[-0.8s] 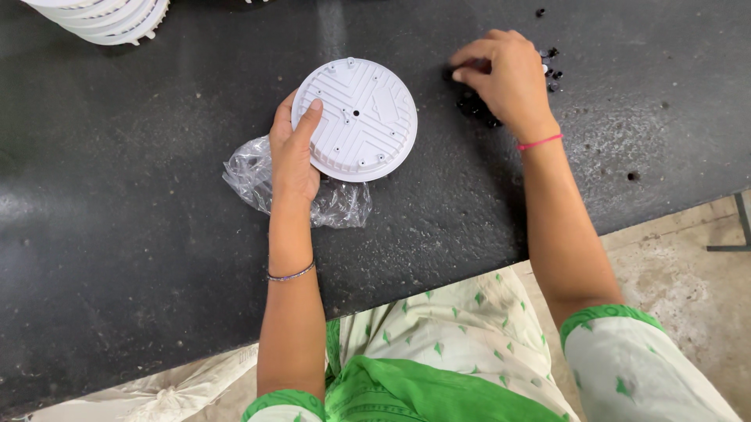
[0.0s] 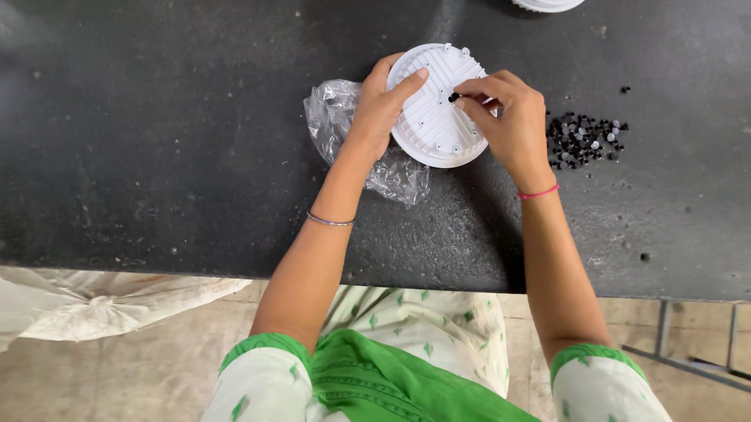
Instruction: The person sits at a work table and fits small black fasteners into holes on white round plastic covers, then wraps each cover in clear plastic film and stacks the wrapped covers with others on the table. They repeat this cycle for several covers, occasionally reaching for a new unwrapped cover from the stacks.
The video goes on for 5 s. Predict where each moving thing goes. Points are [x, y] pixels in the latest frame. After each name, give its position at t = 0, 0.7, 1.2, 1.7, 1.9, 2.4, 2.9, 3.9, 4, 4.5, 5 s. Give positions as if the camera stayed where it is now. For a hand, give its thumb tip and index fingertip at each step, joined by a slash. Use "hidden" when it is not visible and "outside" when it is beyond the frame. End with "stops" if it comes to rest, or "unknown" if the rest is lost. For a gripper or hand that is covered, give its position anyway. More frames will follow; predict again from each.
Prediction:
white round plastic cover: [441, 105] [444, 104] [444, 105] [445, 105] [444, 105] [445, 105] [440, 107] outside outside outside hidden
small black fastener: [453, 97] [453, 97] [452, 98] [454, 98] [456, 97] [455, 100] [432, 56] outside hidden hidden hidden
left hand: [423, 73]/[419, 57] [426, 71]/[420, 57] [427, 72]/[420, 57] [428, 72]/[421, 58] [428, 72]/[422, 58] [427, 74]/[419, 58] [422, 73]/[416, 60] outside outside outside outside
right hand: [460, 102]/[459, 87] [457, 102]/[458, 89] [457, 102]/[459, 89] [458, 105]/[462, 86] [471, 93]/[483, 43] [461, 106]/[455, 27] [450, 107]/[439, 34] [539, 46]/[534, 43] [525, 50]/[520, 46] [497, 64]/[497, 57] [481, 75]/[491, 54]

